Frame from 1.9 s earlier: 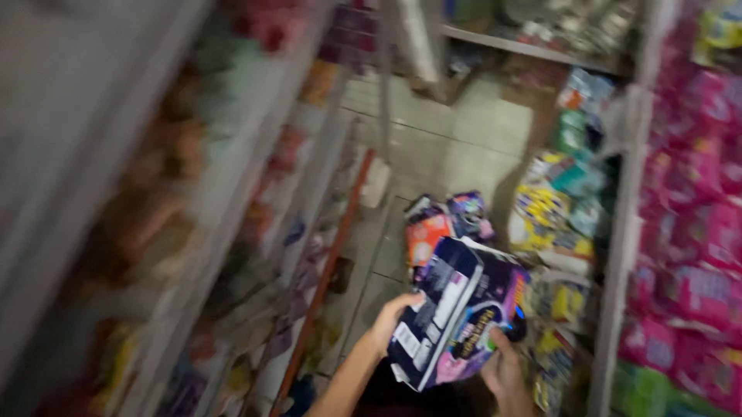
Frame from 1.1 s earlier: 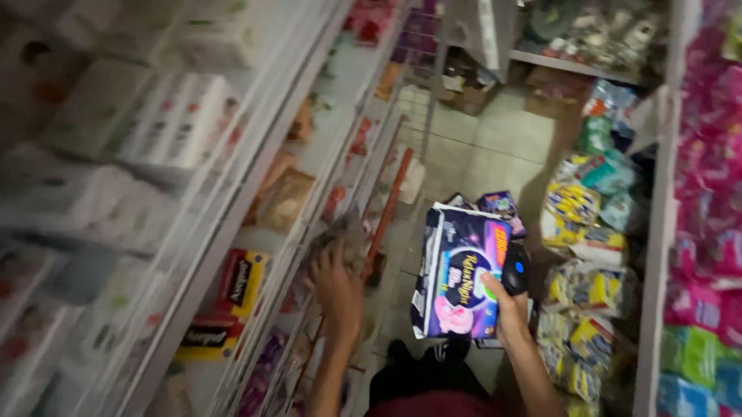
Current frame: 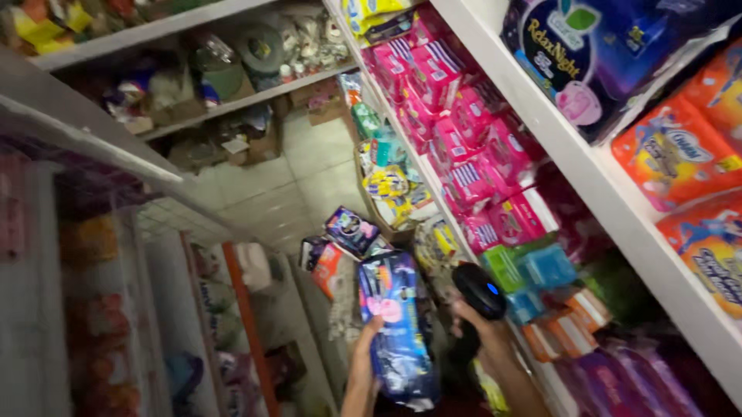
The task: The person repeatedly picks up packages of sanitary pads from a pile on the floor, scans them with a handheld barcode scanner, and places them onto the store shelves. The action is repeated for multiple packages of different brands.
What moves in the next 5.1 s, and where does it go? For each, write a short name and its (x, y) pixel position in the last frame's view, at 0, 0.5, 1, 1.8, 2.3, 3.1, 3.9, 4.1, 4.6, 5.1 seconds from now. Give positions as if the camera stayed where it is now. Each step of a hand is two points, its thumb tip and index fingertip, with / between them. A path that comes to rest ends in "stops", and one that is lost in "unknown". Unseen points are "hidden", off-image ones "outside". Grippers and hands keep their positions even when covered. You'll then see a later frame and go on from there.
large purple RelaxNight pad pack: (397, 328) (406, 307) (393, 309) (406, 320) (369, 297) (368, 279) (383, 266) (369, 257) (363, 281) (377, 297)
black handheld barcode scanner: (478, 293) (450, 289) (443, 304) (458, 321) (418, 287) (412, 265) (421, 277) (411, 283) (482, 282) (443, 293)
gray checkered cloth: (344, 301) (366, 261) (350, 270) (402, 250) (353, 222) (323, 232) (348, 270) (329, 265) (303, 264) (322, 232)
left hand: (379, 322)/(393, 317) (377, 308)/(383, 293) (308, 268)/(351, 238) (403, 285)/(406, 241) (356, 239)/(355, 205) (325, 242)/(320, 216) (374, 293)/(335, 248) (372, 289)/(320, 240) (331, 289)/(332, 260) (343, 255)/(331, 205)
right hand: (458, 310)/(455, 297) (424, 310)/(429, 281) (398, 328)/(417, 288) (429, 329)/(423, 315) (386, 296)/(393, 279) (380, 279)/(386, 256) (384, 287)/(397, 270) (379, 303)/(407, 274) (456, 308)/(456, 280) (406, 310)/(416, 280)

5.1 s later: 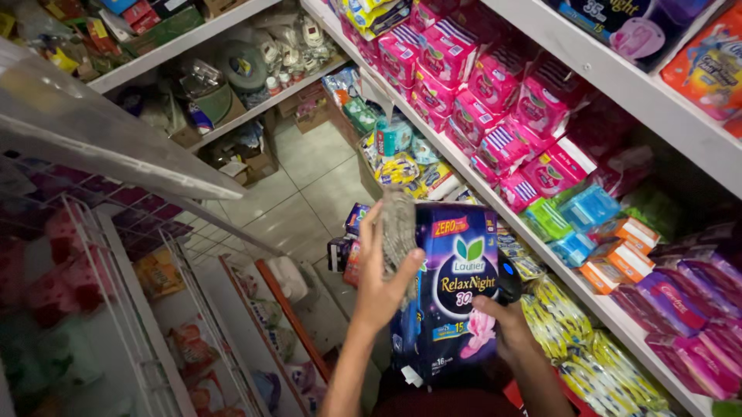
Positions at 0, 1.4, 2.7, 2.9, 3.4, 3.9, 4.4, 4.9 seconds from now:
large purple RelaxNight pad pack: (450, 292) (428, 298) (444, 299) (443, 296) (455, 272) (443, 275) (458, 276) (453, 268)
black handheld barcode scanner: (508, 278) (472, 287) (495, 282) (491, 279) (501, 267) (490, 276) (517, 267) (510, 251)
gray checkered cloth: (398, 235) (376, 243) (415, 233) (412, 229) (428, 261) (403, 228) (418, 221) (403, 246)
left hand: (421, 255)/(395, 207) (402, 262)/(394, 247) (433, 247)/(415, 224) (427, 242)/(420, 225) (450, 281)/(427, 243) (446, 254)/(405, 212) (437, 240)/(417, 197) (427, 264)/(408, 226)
right hand: (475, 301)/(475, 270) (481, 298)/(452, 292) (478, 289)/(452, 284) (472, 284)/(453, 276) (478, 268)/(465, 259) (460, 296)/(483, 272) (476, 279)/(481, 258) (471, 269)/(481, 241)

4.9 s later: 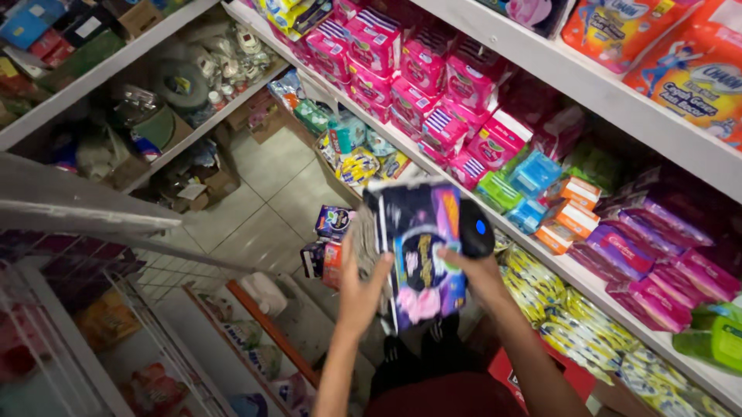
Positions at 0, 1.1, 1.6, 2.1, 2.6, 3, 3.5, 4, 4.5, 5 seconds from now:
large purple RelaxNight pad pack: (420, 255) (463, 259) (528, 338) (600, 348) (461, 284) (385, 216) (323, 179) (338, 191) (380, 164) (393, 102)
black handheld barcode scanner: (474, 229) (527, 252) (588, 328) (656, 371) (563, 282) (493, 225) (429, 223) (438, 251) (482, 223) (501, 133)
gray checkered cloth: (366, 241) (385, 276) (478, 227) (587, 207) stops
left hand: (391, 255)/(368, 221) (369, 271)/(386, 255) (477, 216)/(476, 202) (617, 359)/(562, 283) (439, 275)/(438, 247) (346, 210)/(381, 192) (339, 169)/(376, 157) (348, 180)/(381, 165) (352, 177)/(354, 154) (313, 122)/(309, 111)
right hand: (439, 253)/(446, 223) (482, 271)/(502, 239) (548, 348)/(566, 319) (613, 363)/(622, 341) (543, 303)/(532, 291) (459, 250)/(465, 238) (410, 249)/(408, 239) (428, 276)/(422, 270) (434, 249)/(452, 244) (446, 158)/(467, 139)

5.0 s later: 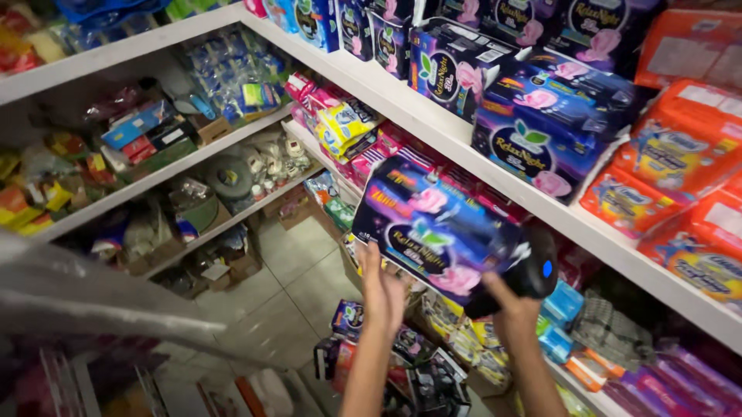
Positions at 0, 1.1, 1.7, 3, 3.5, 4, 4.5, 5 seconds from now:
large purple RelaxNight pad pack: (438, 232) outside (383, 3) (415, 46) hidden hidden hidden hidden
black handheld barcode scanner: (533, 264) (453, 134) (452, 146) (522, 235) (447, 355) (448, 402) (455, 397) (453, 410)
small black and blue RelaxNight pad pack: (391, 395) (391, 395) (391, 395) (391, 395) (391, 395) (391, 395) (398, 387) outside
left hand: (373, 249)/(363, 231) (385, 50)/(381, 24) (459, 105)/(423, 29) (420, 110)/(367, 42) (393, 369)/(390, 367) (419, 404)/(392, 395) (414, 386)/(388, 392) outside
right hand: (484, 281)/(502, 265) (421, 138)/(433, 138) (422, 147)/(454, 135) (486, 235)/(507, 232) (438, 369)/(447, 368) outside/(454, 412) (453, 415)/(457, 401) outside

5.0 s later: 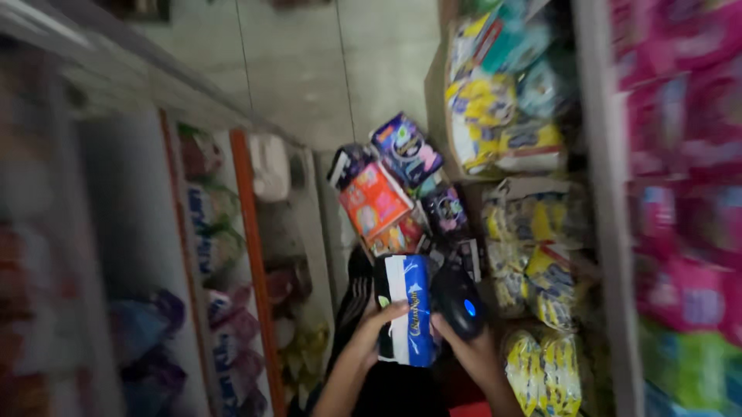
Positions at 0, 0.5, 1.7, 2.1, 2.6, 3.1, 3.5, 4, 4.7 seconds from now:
black handheld barcode scanner: (458, 303) (549, 282) (615, 292) (573, 280) (533, 279) (619, 280) (700, 260) outside outside
small black and blue RelaxNight pad pack: (405, 310) (489, 243) (514, 140) (531, 123) (530, 122) (537, 147) (593, 219) (702, 192) (709, 86)
left hand: (399, 308)/(403, 292) (474, 224)/(463, 203) (486, 121)/(515, 138) (504, 86)/(548, 113) (516, 81)/(555, 104) (506, 111)/(530, 143) (575, 192)/(583, 143) (630, 108)/(630, 35) outside
right hand: (439, 320)/(445, 308) (513, 293)/(522, 270) (565, 296)/(559, 283) (521, 291)/(553, 278) (543, 346)/(573, 281) (572, 296)/(599, 280) (653, 241)/(652, 222) outside (741, 194)/outside

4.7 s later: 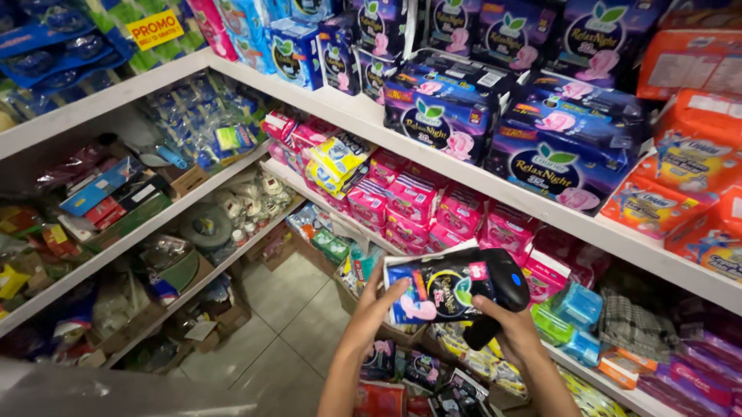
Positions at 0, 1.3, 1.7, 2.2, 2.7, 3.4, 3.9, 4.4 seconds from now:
black handheld barcode scanner: (502, 283) (502, 268) (501, 260) (497, 247) (464, 255) (434, 258) (409, 136) (364, 25)
small black and blue RelaxNight pad pack: (434, 287) (430, 284) (422, 267) (418, 260) (406, 261) (356, 245) (350, 154) (291, 44)
left hand: (404, 284)/(388, 257) (369, 279)/(394, 263) (389, 279)/(374, 248) (383, 275)/(357, 248) (416, 297)/(374, 245) (347, 261)/(351, 247) (370, 199)/(299, 151) (319, 70)/(256, 42)
right hand: (479, 302)/(488, 270) (498, 277)/(481, 262) (480, 276)/(489, 253) (466, 267)/(480, 236) (440, 272)/(443, 251) (429, 257)/(424, 253) (374, 166)/(396, 125) (333, 51)/(355, 36)

